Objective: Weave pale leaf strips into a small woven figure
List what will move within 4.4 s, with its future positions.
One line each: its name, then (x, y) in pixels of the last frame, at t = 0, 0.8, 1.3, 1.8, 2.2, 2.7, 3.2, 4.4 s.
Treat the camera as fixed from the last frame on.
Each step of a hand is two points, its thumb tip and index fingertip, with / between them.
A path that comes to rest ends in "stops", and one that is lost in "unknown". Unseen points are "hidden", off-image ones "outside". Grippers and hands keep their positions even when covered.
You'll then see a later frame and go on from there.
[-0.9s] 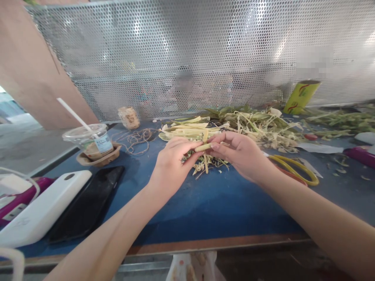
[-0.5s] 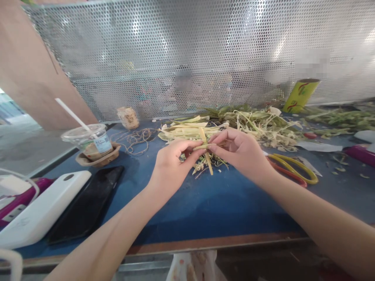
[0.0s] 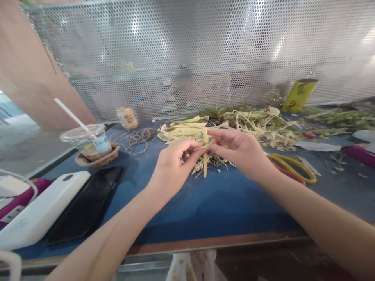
right hand: (211, 146)/(207, 134) (213, 144)/(215, 145) (211, 148)/(208, 145) (206, 158)/(205, 155) (207, 156)/(202, 151) (207, 151)/(203, 149) (208, 148)/(205, 151) (204, 159)/(202, 156)

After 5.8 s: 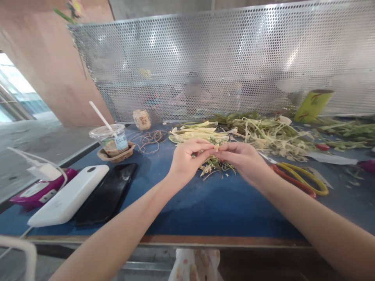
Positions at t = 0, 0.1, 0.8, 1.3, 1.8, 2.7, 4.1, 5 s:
small woven pale leaf figure: (215, 149) (217, 148) (190, 134) (183, 133) (181, 133) (177, 129) (176, 130) (195, 137)
left hand: (218, 149)/(222, 150) (219, 150)/(221, 150) (197, 133)/(194, 132) (190, 131)/(187, 131) (185, 132)/(185, 130) (179, 126)/(181, 125) (178, 127)/(180, 125) (198, 142)/(198, 140)
right hand: (216, 154)/(217, 153) (216, 152)/(217, 151) (218, 153)/(213, 149) (217, 171)/(211, 171) (200, 168)/(200, 170) unknown

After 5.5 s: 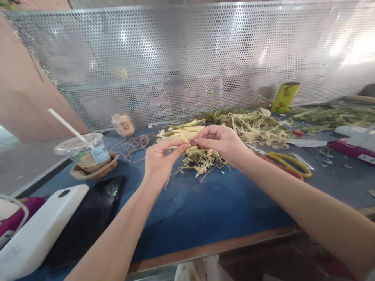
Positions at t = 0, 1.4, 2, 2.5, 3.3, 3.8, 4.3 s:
small woven pale leaf figure: (189, 144) (189, 148) (192, 144) (193, 145) (196, 148) (198, 152) (202, 155)
left hand: (190, 145)/(190, 142) (195, 149)/(192, 146) (193, 144)/(191, 141) (192, 145)/(190, 142) (196, 147)/(196, 144) (200, 148)/(199, 150) (203, 148)/(200, 152)
right hand: (197, 140)/(200, 138) (198, 152)/(198, 156) (202, 141)/(207, 145) (203, 142)/(206, 144) (204, 143)/(198, 138) (208, 147)/(201, 145) (211, 146)/(208, 150)

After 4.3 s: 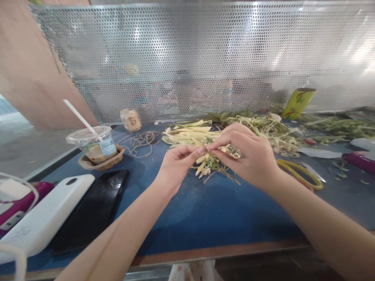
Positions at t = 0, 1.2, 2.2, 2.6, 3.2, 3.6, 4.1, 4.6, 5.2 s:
small woven pale leaf figure: (208, 155) (209, 160) (212, 160) (214, 160) (215, 160) (215, 160) (221, 164) (215, 158) (211, 154)
left hand: (210, 148)/(207, 152) (216, 153)/(209, 159) (216, 153)/(213, 158) (215, 152)/(212, 159) (216, 152)/(213, 161) (215, 152)/(212, 162) (220, 158)/(218, 164) (213, 152)/(212, 159) (210, 150)/(209, 158)
right hand: (219, 147)/(215, 150) (224, 156)/(219, 159) (223, 157)/(220, 148) (222, 152)/(222, 141) (225, 151)/(227, 133) (227, 155)/(224, 139) (226, 155)/(222, 138) (224, 155)/(222, 140) (222, 151)/(215, 152)

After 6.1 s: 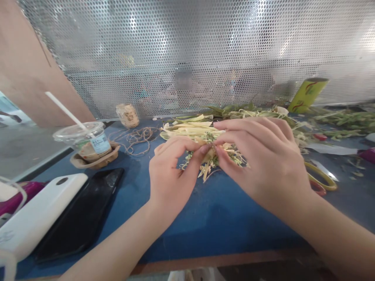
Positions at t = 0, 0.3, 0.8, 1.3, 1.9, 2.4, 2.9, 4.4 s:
small woven pale leaf figure: (211, 151) (212, 152) (209, 151) (209, 150) (210, 149) (209, 150) (221, 161) (215, 155)
left hand: (208, 147)/(208, 153) (208, 147)/(207, 153) (206, 147)/(206, 152) (208, 148)/(207, 156) (211, 150)/(208, 158) (208, 147)/(207, 152) (220, 153)/(215, 162) (214, 156)/(213, 163)
right hand: (226, 146)/(219, 145) (237, 143)/(223, 145) (223, 150)/(212, 149) (228, 148)/(211, 139) (224, 149)/(212, 140) (223, 149)/(214, 137) (235, 144)/(232, 151) (225, 154)/(224, 160)

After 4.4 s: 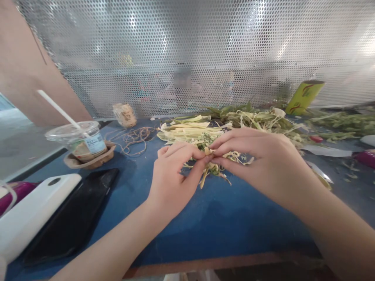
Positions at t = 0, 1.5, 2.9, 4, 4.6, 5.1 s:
small woven pale leaf figure: (209, 157) (209, 154) (206, 158) (206, 151) (208, 151) (204, 148)
left hand: (209, 158)/(207, 165) (207, 153)/(203, 161) (205, 151)/(202, 157) (205, 155)/(207, 151) (210, 155)/(208, 154) (202, 147)/(202, 149)
right hand: (220, 156)/(218, 161) (219, 151)/(215, 152) (215, 155)/(211, 158) (220, 145)/(214, 146) (218, 145)/(215, 147) (210, 151)/(204, 142)

